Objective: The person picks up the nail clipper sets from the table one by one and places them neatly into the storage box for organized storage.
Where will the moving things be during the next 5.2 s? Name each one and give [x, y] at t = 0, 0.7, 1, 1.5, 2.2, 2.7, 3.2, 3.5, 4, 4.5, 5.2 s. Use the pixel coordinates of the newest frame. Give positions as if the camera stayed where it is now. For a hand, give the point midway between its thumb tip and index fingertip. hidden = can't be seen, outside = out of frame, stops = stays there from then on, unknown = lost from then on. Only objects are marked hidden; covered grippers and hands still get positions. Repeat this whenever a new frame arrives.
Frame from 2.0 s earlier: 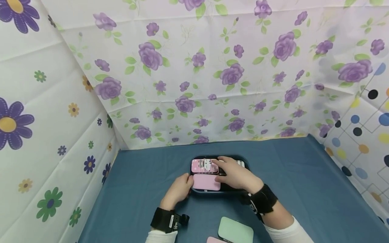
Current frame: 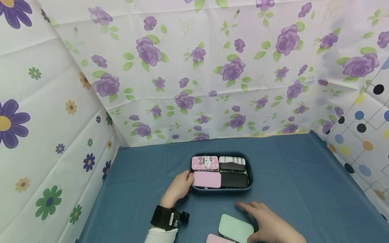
mint green nail clipper case: [236, 229] [236, 229] [239, 226] [239, 225] [239, 225] [241, 222] [242, 215] [241, 205] [241, 187] [239, 170] [232, 162]
right hand: [236, 218] [230, 224] [233, 223] [233, 222] [232, 223] [234, 221] [236, 214] [235, 203] [235, 185] [233, 170] [227, 162]

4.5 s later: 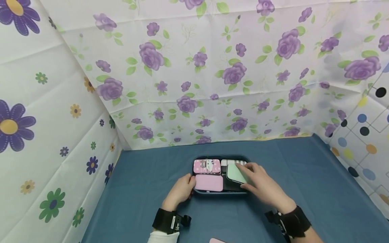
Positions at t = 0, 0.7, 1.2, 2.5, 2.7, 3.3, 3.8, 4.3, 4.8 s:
mint green nail clipper case: [241, 173] [234, 165] stops
right hand: [235, 173] [228, 165] [228, 164] [229, 164] [229, 164] [230, 165] [233, 187] [224, 231] [213, 242]

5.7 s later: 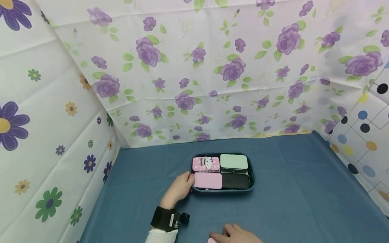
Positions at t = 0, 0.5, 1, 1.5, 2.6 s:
plain pink nail clipper case: [214, 241] [233, 211] [236, 176] [234, 177] hidden
right hand: [209, 242] [226, 209] [231, 176] [230, 176] unknown

